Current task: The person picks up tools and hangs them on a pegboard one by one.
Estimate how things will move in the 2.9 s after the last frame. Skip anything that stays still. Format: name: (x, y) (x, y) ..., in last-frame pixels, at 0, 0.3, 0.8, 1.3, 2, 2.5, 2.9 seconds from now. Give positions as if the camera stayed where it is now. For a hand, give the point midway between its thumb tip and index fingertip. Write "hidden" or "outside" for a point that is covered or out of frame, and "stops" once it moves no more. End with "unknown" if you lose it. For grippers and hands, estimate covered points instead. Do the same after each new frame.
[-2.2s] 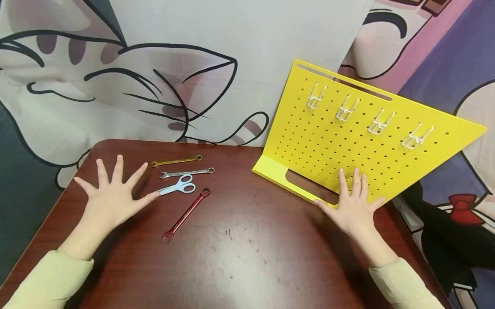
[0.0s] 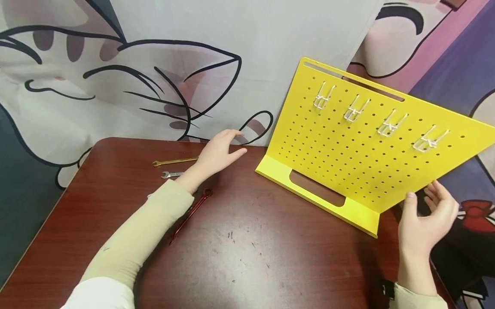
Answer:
yellow pegboard: (352, 141) (352, 141) (352, 141) (352, 141) (352, 141) (351, 142) (337, 139)
left hand: (244, 142) (258, 137) (273, 136) (277, 134) (277, 135) (276, 133) (263, 134)
right hand: (428, 186) (454, 195) (461, 204) (437, 202) (412, 191) (412, 188) (399, 179)

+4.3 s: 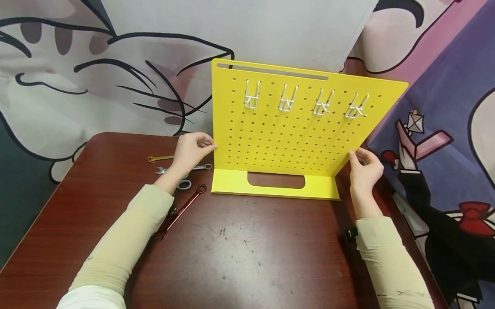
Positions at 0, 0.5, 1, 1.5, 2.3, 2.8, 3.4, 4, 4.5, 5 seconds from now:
gold wrench: (168, 157) (168, 157) (168, 157) (168, 157) (168, 157) (168, 157) (168, 157) (179, 156) stops

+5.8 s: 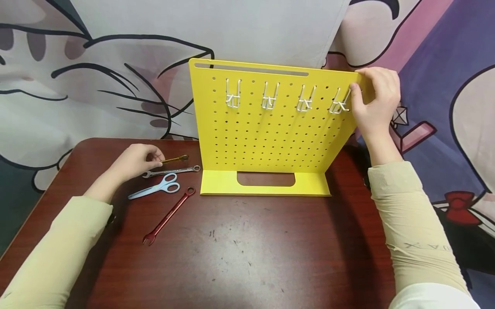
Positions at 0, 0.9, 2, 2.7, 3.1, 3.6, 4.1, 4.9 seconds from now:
gold wrench: (164, 160) (184, 144) (219, 129) (225, 127) (227, 126) (229, 123) stops
left hand: (160, 163) (181, 146) (218, 127) (225, 125) (227, 124) (223, 126) (203, 140) (178, 165)

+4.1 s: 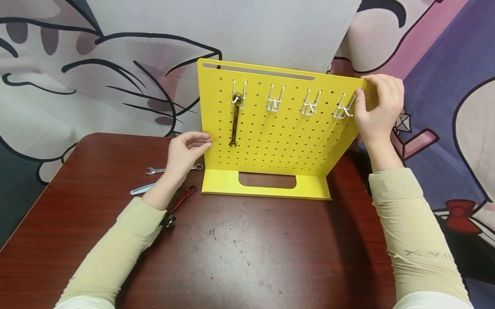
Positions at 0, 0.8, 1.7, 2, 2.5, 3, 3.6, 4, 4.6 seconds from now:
silver wrench: (162, 170) (162, 170) (184, 167) (184, 168) (185, 168) (186, 169) (185, 164) (195, 159) (216, 156)
left hand: (208, 139) (182, 163) (180, 167) (181, 168) (182, 169) (181, 170) (180, 164) (190, 160) (213, 156)

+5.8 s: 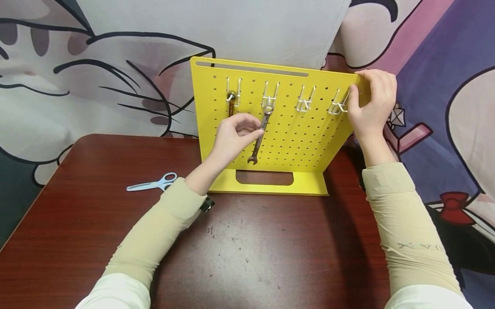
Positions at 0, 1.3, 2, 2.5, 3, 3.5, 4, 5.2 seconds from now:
silver wrench: (261, 135) (265, 127) (263, 122) stops
left hand: (261, 128) (265, 118) (258, 125) (246, 148) (220, 174) (193, 186) (167, 186) (149, 184)

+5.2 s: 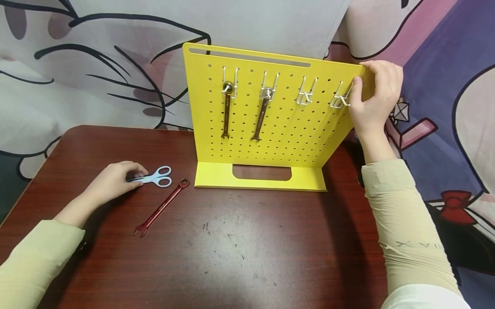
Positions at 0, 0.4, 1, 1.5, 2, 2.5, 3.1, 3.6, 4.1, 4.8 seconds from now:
light blue scissors: (148, 179) (148, 179) (148, 179) (154, 178) (167, 172) (186, 168) (219, 162) (251, 147) (283, 128) (289, 120)
left hand: (142, 179) (141, 181) (142, 182) (149, 180) (163, 174) (184, 170) (218, 162) (249, 147) (280, 129) (288, 120)

